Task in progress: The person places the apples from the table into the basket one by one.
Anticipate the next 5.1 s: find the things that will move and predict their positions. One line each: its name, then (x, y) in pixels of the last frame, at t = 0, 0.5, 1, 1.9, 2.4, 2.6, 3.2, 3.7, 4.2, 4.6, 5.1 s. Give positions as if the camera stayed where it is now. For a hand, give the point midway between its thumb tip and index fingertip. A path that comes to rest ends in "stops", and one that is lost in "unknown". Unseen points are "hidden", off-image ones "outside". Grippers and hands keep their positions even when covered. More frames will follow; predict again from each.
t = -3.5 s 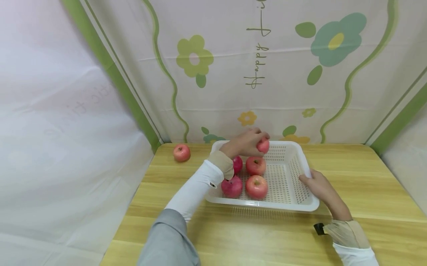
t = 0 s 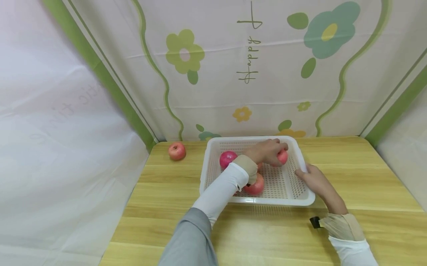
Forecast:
left hand: (286, 158) (284, 162) (285, 164) (286, 162) (286, 160) (285, 160) (281, 156) (274, 154) (261, 149) (252, 147) (242, 145)

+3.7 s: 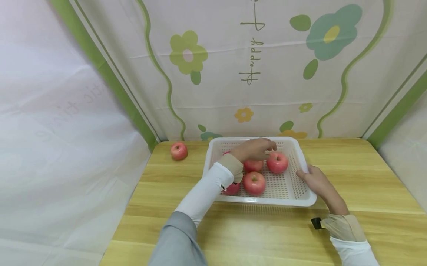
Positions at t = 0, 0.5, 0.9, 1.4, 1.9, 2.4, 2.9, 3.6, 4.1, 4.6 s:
left hand: (275, 155) (263, 149) (254, 147) (243, 146) (235, 146) (226, 142) (214, 139) (195, 142) (185, 144) (184, 146)

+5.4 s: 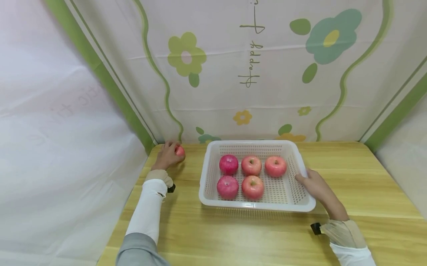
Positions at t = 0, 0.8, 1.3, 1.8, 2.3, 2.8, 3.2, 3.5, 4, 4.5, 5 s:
left hand: (180, 151) (180, 151) (179, 151) (179, 152) (178, 153) (179, 153) (181, 153) (182, 153) (183, 151) (185, 151) (189, 150)

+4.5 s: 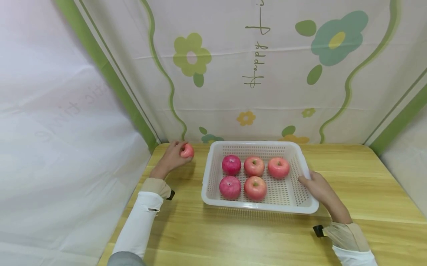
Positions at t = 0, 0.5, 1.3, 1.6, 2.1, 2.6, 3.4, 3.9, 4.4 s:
pinkish-red apple: (187, 151) (190, 150) (198, 148) (204, 149) (213, 150) (220, 152) (232, 157) (242, 159) (249, 162)
left hand: (189, 150) (193, 150) (202, 148) (207, 148) (217, 150) (223, 153) (237, 158) (248, 160) (254, 163)

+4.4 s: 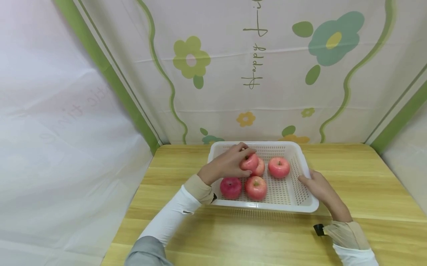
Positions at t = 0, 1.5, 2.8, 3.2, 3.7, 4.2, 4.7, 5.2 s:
pinkish-red apple: (249, 162) (279, 174) (284, 185) (285, 187) (285, 191) stops
left hand: (254, 163) (285, 179) (291, 189) (291, 191) (289, 195) (289, 195) (289, 193) (284, 184)

